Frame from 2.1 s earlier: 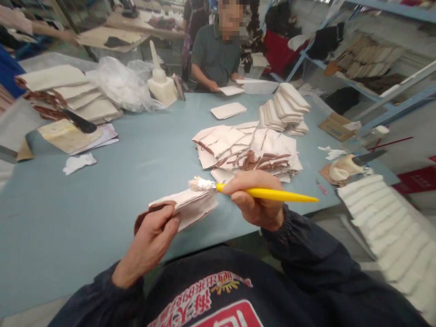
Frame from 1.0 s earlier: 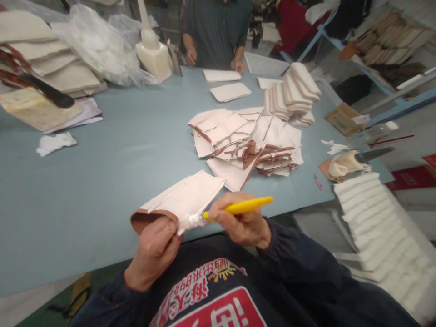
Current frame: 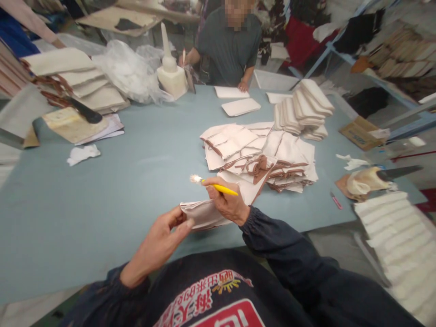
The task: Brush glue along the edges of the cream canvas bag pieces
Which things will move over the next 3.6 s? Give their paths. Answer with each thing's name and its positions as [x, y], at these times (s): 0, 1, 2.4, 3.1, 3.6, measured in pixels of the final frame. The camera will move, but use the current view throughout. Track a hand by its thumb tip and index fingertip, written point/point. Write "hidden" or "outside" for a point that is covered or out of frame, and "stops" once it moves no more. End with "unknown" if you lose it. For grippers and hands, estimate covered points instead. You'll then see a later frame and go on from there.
yellow-handled glue brush: [215, 186] [214, 170] [250, 197] [216, 260] [236, 199]
cream canvas bag piece with brown trim: [206, 214] [202, 209] [192, 203] [193, 212] [176, 213]
left hand: [193, 223]/[198, 216] [197, 199]/[190, 208] [178, 221]/[178, 237] [180, 233]/[183, 247] [178, 232]/[186, 238]
right hand: [209, 185]/[203, 183] [199, 175]/[195, 181] [235, 202]/[226, 203] [200, 266]/[197, 258] [223, 199]/[221, 208]

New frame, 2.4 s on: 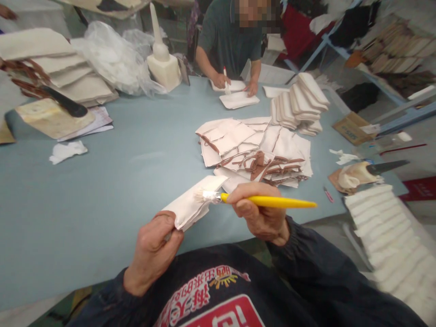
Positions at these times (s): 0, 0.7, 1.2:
yellow-handled glue brush: [255, 201] [220, 271] [239, 202]
cream canvas bag piece with brown trim: [191, 204] [191, 213] [173, 215]
left hand: [176, 224]/[177, 241] [178, 236]/[182, 251] [176, 236]/[185, 242]
right hand: [239, 207]/[228, 207] [203, 280]/[199, 268] [225, 202]/[222, 210]

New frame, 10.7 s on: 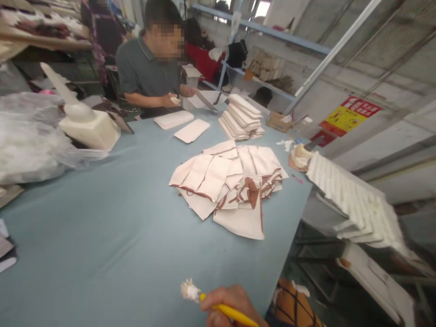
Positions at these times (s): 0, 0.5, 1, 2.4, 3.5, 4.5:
yellow-handled glue brush: [219, 308] [310, 248] [346, 215] [412, 278] hidden outside
cream canvas bag piece with brown trim: [203, 175] [225, 171] [254, 165] hidden hidden hidden
right hand: [213, 325]/[195, 313] [306, 249]/[290, 246] [335, 214]/[330, 210] outside/[387, 263] unknown

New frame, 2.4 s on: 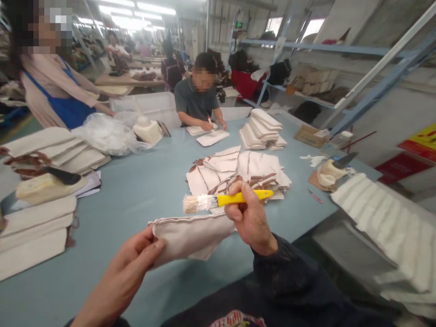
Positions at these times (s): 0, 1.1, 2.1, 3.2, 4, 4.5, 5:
yellow-handled glue brush: [228, 199] [171, 236] [192, 221] [181, 286] [199, 261] [202, 279] [203, 221]
cream canvas bag piece with brown trim: [192, 236] outside [168, 283] [140, 266] [145, 251] [148, 240] [156, 239]
left hand: [167, 246]/[172, 230] [173, 286]/[181, 267] [172, 275]/[172, 272] [179, 265]/[185, 247] [165, 269]/[169, 287] [167, 269]/[172, 285] [170, 269]/[179, 281]
right hand: [244, 182]/[230, 197] [148, 233]/[159, 247] [179, 220]/[178, 229] [146, 300]/[164, 284] [185, 263]/[185, 268] [179, 289]/[185, 292] [194, 206]/[200, 223]

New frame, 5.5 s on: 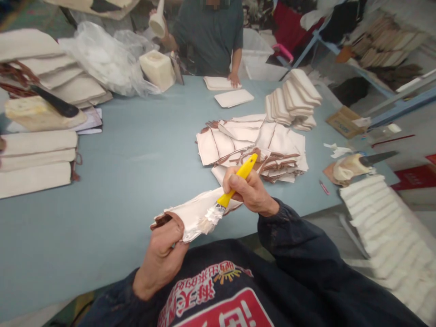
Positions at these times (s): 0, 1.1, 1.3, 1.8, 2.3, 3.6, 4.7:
yellow-handled glue brush: [230, 192] [208, 181] [210, 182] [196, 173] [200, 174] [226, 249] [192, 196]
cream canvas bag piece with brown trim: [194, 213] [196, 214] [192, 211] [206, 216] [203, 217] [183, 199] [183, 211]
left hand: [185, 233]/[183, 255] [182, 227]/[192, 214] [184, 205]/[188, 204] [192, 212]/[187, 220] [191, 218]/[189, 220] [192, 220]/[194, 232] [176, 209]/[181, 207]
right hand: [226, 178]/[226, 193] [203, 186]/[195, 183] [209, 183]/[199, 180] [175, 178]/[185, 186] [185, 178]/[190, 190] [207, 236]/[207, 247] [190, 201]/[183, 195]

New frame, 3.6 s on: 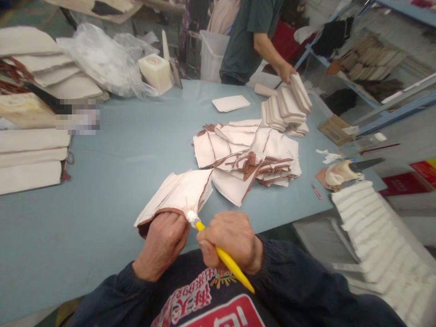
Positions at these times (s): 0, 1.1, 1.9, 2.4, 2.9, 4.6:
yellow-handled glue brush: [218, 249] [187, 198] [225, 183] [215, 174] [230, 192] [261, 194]
cream canvas bag piece with brown trim: [177, 200] [177, 213] [170, 197] [190, 215] [216, 240] [192, 197]
left hand: [185, 222]/[187, 233] [170, 211]/[175, 209] [176, 200]/[172, 207] unknown
right hand: [200, 236]/[199, 248] [185, 203]/[177, 196] [208, 189]/[206, 197] [193, 172]/[194, 182] [209, 204]/[202, 199] [242, 187]/[228, 186]

